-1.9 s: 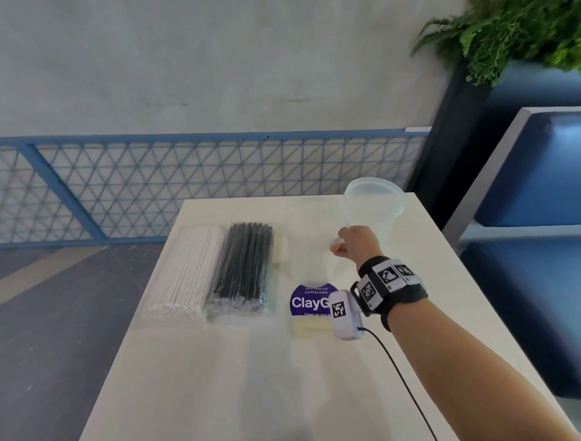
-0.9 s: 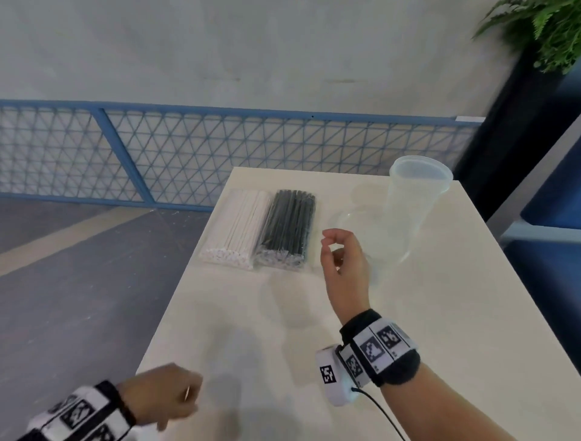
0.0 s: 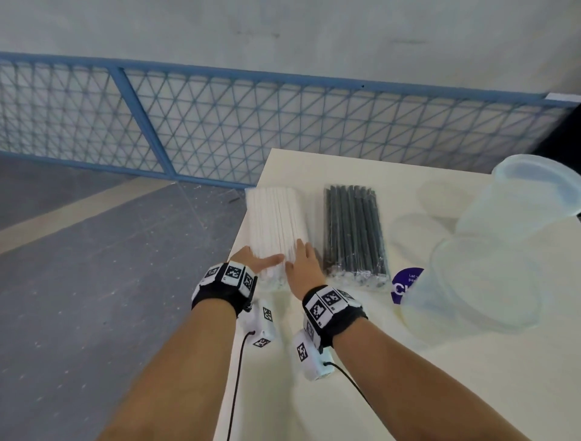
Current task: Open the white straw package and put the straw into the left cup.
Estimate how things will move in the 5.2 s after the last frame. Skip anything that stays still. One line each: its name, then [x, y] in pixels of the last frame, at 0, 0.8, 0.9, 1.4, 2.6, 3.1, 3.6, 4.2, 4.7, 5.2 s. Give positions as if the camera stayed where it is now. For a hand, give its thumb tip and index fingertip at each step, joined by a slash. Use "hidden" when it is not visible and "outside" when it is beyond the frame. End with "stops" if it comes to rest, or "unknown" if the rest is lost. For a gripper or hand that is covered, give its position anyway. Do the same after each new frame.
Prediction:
plastic package of white straws: [277, 232] [357, 276] [365, 281] [389, 376] [376, 345] [370, 342] [372, 333] [367, 327] [365, 323] [368, 319]
left hand: [280, 254]/[251, 252] [338, 351]/[333, 318] [362, 381]/[341, 333] [414, 409]/[374, 317] [395, 351]/[361, 303] [391, 342]/[355, 299] [392, 342]/[357, 295] [389, 331]/[354, 290] [386, 326]/[347, 286] [381, 318]/[343, 288]
right hand: [288, 260]/[301, 238] [338, 279]/[361, 268] [355, 292]/[368, 275] [441, 380]/[412, 340] [458, 328]/[470, 315] [443, 334]/[434, 342] [430, 333]/[434, 323] [429, 334]/[428, 314] [412, 317]/[412, 326] [427, 322]/[423, 326]

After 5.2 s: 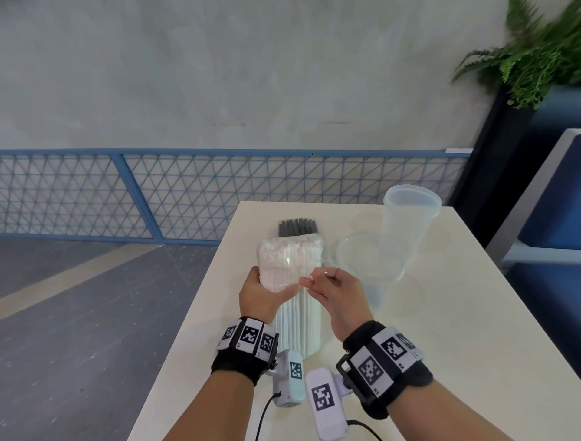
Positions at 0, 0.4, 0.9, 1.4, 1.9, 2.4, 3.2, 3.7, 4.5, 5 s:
left hand: [299, 286]/[275, 272] [302, 287]/[279, 274] [298, 289]/[275, 272] [299, 292]/[277, 272] [299, 305]/[281, 272] [299, 300]/[280, 268] [305, 302]/[283, 271] [310, 308]/[290, 261] [310, 301]/[294, 274] [309, 298]/[299, 279]
right hand: [315, 272]/[312, 274] [320, 271]/[318, 271] [330, 264]/[320, 264] [333, 279]/[350, 244] [343, 215]/[346, 216] [307, 266]/[311, 242] [314, 249]/[302, 246] [293, 281]/[289, 253] [299, 266]/[285, 253] [299, 260]/[289, 244]

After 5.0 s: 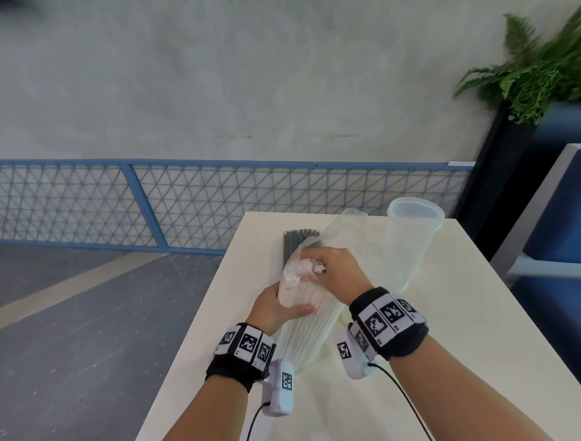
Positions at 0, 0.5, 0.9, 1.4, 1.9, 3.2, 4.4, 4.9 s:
plastic package of white straws: [305, 309] [301, 308] [298, 307] [300, 306] [298, 305] [300, 304] [303, 299] [305, 295]
bunch of white straws: hidden [315, 260] [310, 258] [310, 252] [317, 246] [320, 244] [366, 198] [435, 180]
left hand: [314, 308]/[304, 289] [311, 307]/[302, 289] [312, 289]/[302, 268] [308, 288]/[304, 274] [304, 280]/[300, 267] [299, 274]/[298, 264] [294, 267]/[293, 263] [286, 262]/[287, 260]
right hand: [305, 270]/[295, 254] [298, 263]/[316, 237] [299, 248]/[304, 243] [296, 249]/[316, 233] [306, 238]/[313, 225] [302, 245]/[310, 234] [345, 195]/[347, 200] [413, 173]/[422, 174]

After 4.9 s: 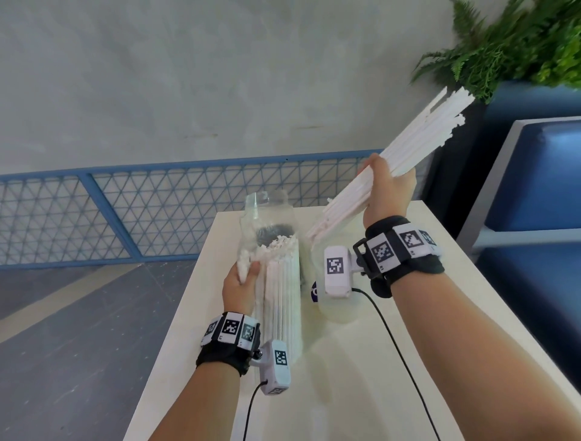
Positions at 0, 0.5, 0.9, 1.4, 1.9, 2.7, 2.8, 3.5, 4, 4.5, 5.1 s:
plastic package of white straws: [277, 291] [280, 296] [279, 297] [272, 304] [269, 304] [272, 298] stops
bunch of white straws: [389, 166] [346, 226] [352, 253] stops
bunch of white straws: hidden hidden hidden hidden hidden hidden hidden hidden [285, 263] [287, 269] [315, 230]
left hand: [255, 260]/[256, 258] [260, 265]/[264, 264] [259, 267]/[263, 264] [285, 296]/[251, 263] [279, 287]/[259, 267] [281, 291]/[259, 261] [279, 291]/[260, 261] [279, 296]/[260, 262] [279, 286]/[260, 260] [281, 281]/[263, 259] [289, 287]/[271, 264]
right hand: [368, 160]/[377, 160] [332, 221]/[345, 217] [302, 232]/[302, 224] [285, 267]/[281, 246] [278, 248]/[266, 239] [276, 278]/[274, 243] [278, 281]/[274, 244] [275, 282]/[282, 259] [276, 253]/[290, 247] [270, 260]/[276, 236] [298, 201]/[302, 217]

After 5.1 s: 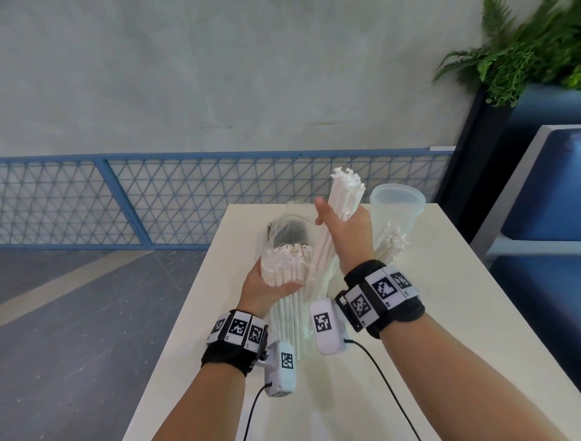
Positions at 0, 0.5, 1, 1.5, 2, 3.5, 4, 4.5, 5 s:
plastic package of white straws: [288, 296] [294, 295] [289, 295] [292, 296] [296, 298] [297, 303] [291, 302] stops
bunch of white straws: [334, 227] [362, 225] [433, 201] [401, 213] [379, 244] stops
thick bunch of white straws: hidden hidden hidden hidden hidden hidden [319, 268] [316, 263] [340, 223]
left hand: [301, 283]/[284, 259] [305, 281]/[288, 254] [290, 271]/[269, 254] [294, 274]/[274, 254] [298, 279]/[283, 258] [304, 294]/[286, 261] [300, 283]/[289, 266] stops
right hand: [317, 197]/[319, 214] [327, 217]/[331, 221] [391, 178]/[386, 193] [360, 207]/[371, 208] [356, 235]/[372, 219] [298, 278]/[302, 249] [311, 235]/[322, 218] [298, 275]/[302, 252] [318, 214]/[324, 216]

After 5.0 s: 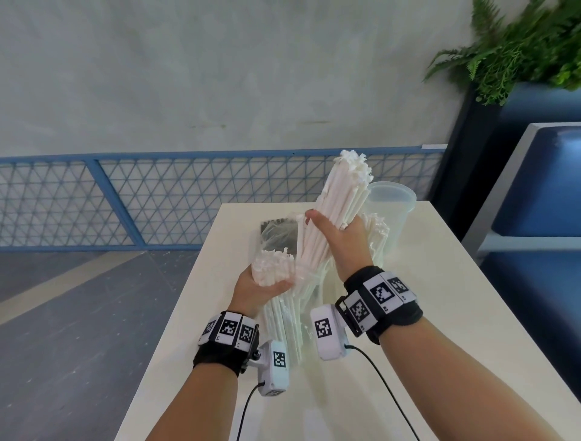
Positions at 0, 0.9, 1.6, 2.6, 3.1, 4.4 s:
thick bunch of white straws: [330, 221] [322, 227] [332, 214] [352, 204] [341, 208] [375, 187]
left hand: [291, 280]/[279, 263] [290, 278]/[275, 260] [288, 275]/[274, 260] [284, 275]/[272, 263] [288, 276]/[273, 257] [280, 270]/[264, 264]
right hand: [308, 211]/[314, 214] [299, 235]/[300, 219] [304, 219]/[315, 205] [327, 199]/[334, 181] [318, 201]/[324, 189] [350, 179]/[361, 171]

